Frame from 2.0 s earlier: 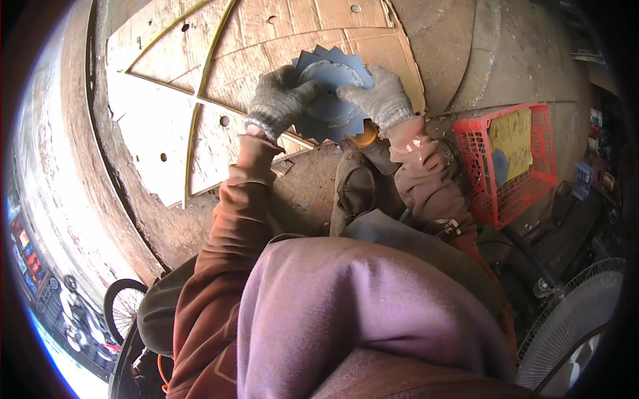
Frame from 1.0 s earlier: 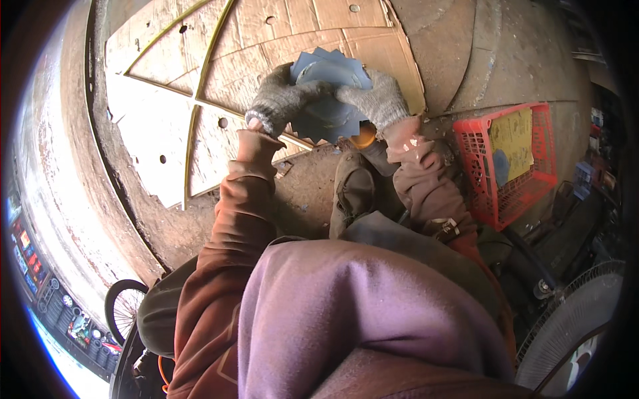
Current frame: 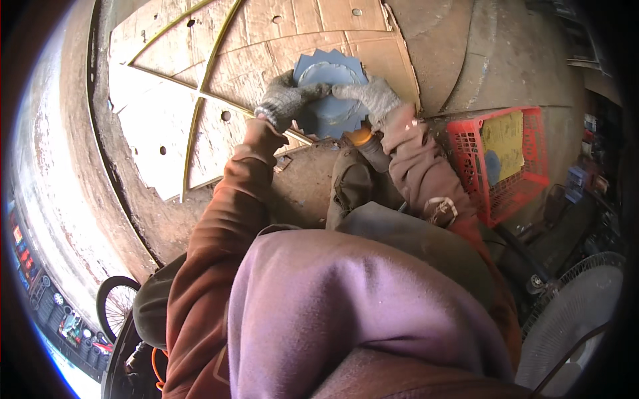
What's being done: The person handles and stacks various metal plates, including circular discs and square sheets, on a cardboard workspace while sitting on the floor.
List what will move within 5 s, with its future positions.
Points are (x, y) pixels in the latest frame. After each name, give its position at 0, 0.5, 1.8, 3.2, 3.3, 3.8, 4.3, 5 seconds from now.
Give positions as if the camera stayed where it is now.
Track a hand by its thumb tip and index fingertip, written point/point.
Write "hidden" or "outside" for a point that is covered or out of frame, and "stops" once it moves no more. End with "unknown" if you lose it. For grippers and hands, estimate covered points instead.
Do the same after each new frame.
stack of blue square sheets: (330, 94) (332, 107) (323, 83) (358, 109) (356, 109) (363, 111) stops
round blue disc with pale back: (330, 91) (335, 102) hidden (359, 108) stops
metal rod tool: hidden hidden hidden (427, 160) (440, 151) (410, 133) (334, 71) (329, 74)
left hand: (326, 89)/(319, 82) (329, 119)/(318, 81) (309, 101)/(302, 69) (336, 131)/(332, 108) (341, 134)/(334, 112) (427, 164)/(426, 149) (348, 82)/(342, 71) (346, 91)/(338, 80)
right hand: (335, 90)/(343, 80) (337, 109)/(337, 97) (397, 230)/(398, 225) (446, 156)/(447, 158) (466, 156)/(459, 159) (435, 145)/(423, 146) (411, 165)/(407, 163) (375, 140)/(386, 130)

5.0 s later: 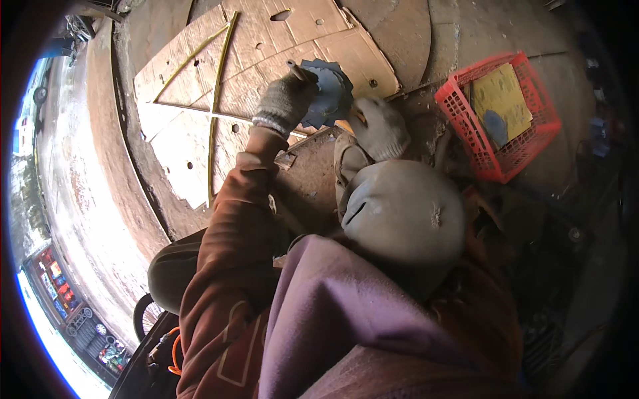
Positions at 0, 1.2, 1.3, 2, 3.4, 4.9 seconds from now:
stack of blue square sheets: (326, 93) (326, 93) (326, 93) (322, 90) (316, 90) (313, 90)
metal rod tool: (302, 74) (363, 86) (370, 84) (352, 70) (342, 68) (345, 79)
left hand: (317, 83)/(312, 78) (360, 108)/(357, 102) (356, 104)/(354, 100) (330, 104)/(314, 76) (321, 92)/(312, 86) (326, 93)/(320, 86)
right hand: (354, 117)/(363, 107) (383, 101)/(394, 60) (387, 92)/(404, 52) (350, 66)/(361, 41) (343, 67)/(350, 51) (346, 76)/(359, 76)

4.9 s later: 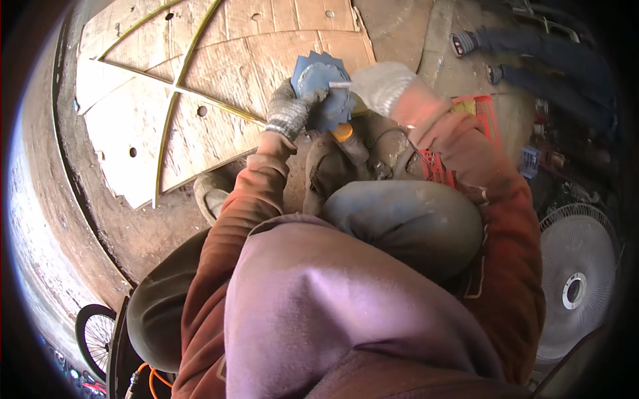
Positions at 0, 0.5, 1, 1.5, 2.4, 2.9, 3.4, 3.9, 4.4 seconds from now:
round blue disc with pale back: (323, 87) (337, 84) (333, 87) (329, 89) (329, 89) (329, 89) (329, 89) (329, 89) (323, 89)
metal rod tool: (351, 85) (351, 143) hidden hidden hidden hidden hidden hidden hidden
small metal lock nut: hidden hidden (381, 149) hidden hidden hidden hidden hidden (343, 87)
left hand: (323, 92)/(311, 81) (318, 80)/(305, 69) (274, 47)/(255, 8) (215, 131)/(204, 36) (241, 137)/(216, 68) (193, 83)/(197, 49) (285, 71)/(269, 43) (322, 103)/(312, 66) (326, 112)/(317, 71)
right hand: (356, 84)/(365, 86) (358, 155)/(359, 149) (359, 178)/(360, 171) (355, 179)/(357, 173) (365, 180)/(368, 176) (409, 159)/(413, 155) (369, 137)/(373, 127) (370, 150)/(369, 140) (337, 99)/(340, 83)

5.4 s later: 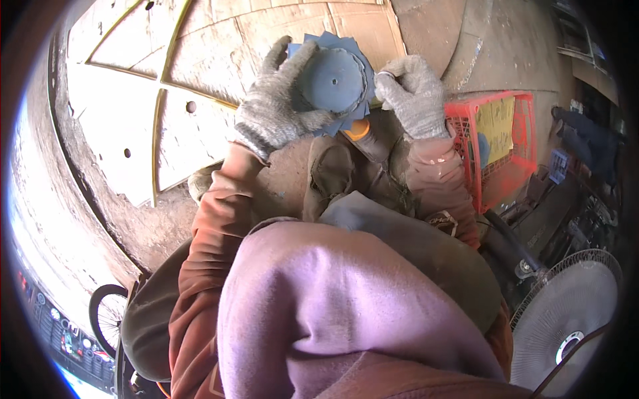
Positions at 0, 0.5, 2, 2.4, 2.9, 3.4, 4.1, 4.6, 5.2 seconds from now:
stack of blue square sheets: (332, 84) (320, 84) (328, 82) (328, 81) (327, 81) (320, 78) (322, 84) stops
round blue disc with pale back: (333, 81) (325, 80) (386, 52) (381, 71) (388, 50) stops
small metal lock nut: (395, 80) hidden hidden hidden hidden (328, 85) (334, 80) (340, 79) (342, 81)
left hand: (326, 112)/(311, 47) (312, 112)/(298, 86) (318, 92)/(294, 83) (318, 90)/(288, 84) (319, 90)/(290, 83) (318, 91)/(303, 82) (286, 93)/(303, 78) (288, 85)/(305, 74) (305, 88)/(318, 76)
right hand: (377, 79)/(386, 69) (344, 97)/(339, 78) (415, 60)/(416, 59) (382, 72)/(386, 63) (402, 61)/(408, 48) (337, 98)/(333, 86) (337, 88)/(340, 72) (344, 87)/(347, 74) (347, 94)/(347, 71)

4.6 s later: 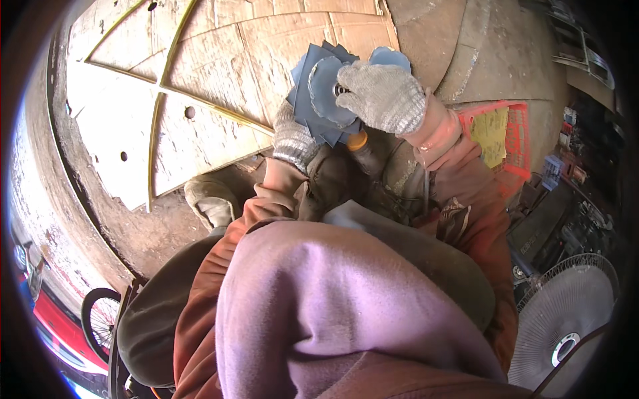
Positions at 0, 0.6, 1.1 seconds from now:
stack of blue square sheets: (326, 93) (325, 91) (343, 89)
left hand: (287, 94)/(304, 82) (304, 97)/(317, 85) (342, 104)/(328, 85)
right hand: (343, 97)/(346, 85) (346, 104)/(347, 82) (346, 96)/(358, 93)

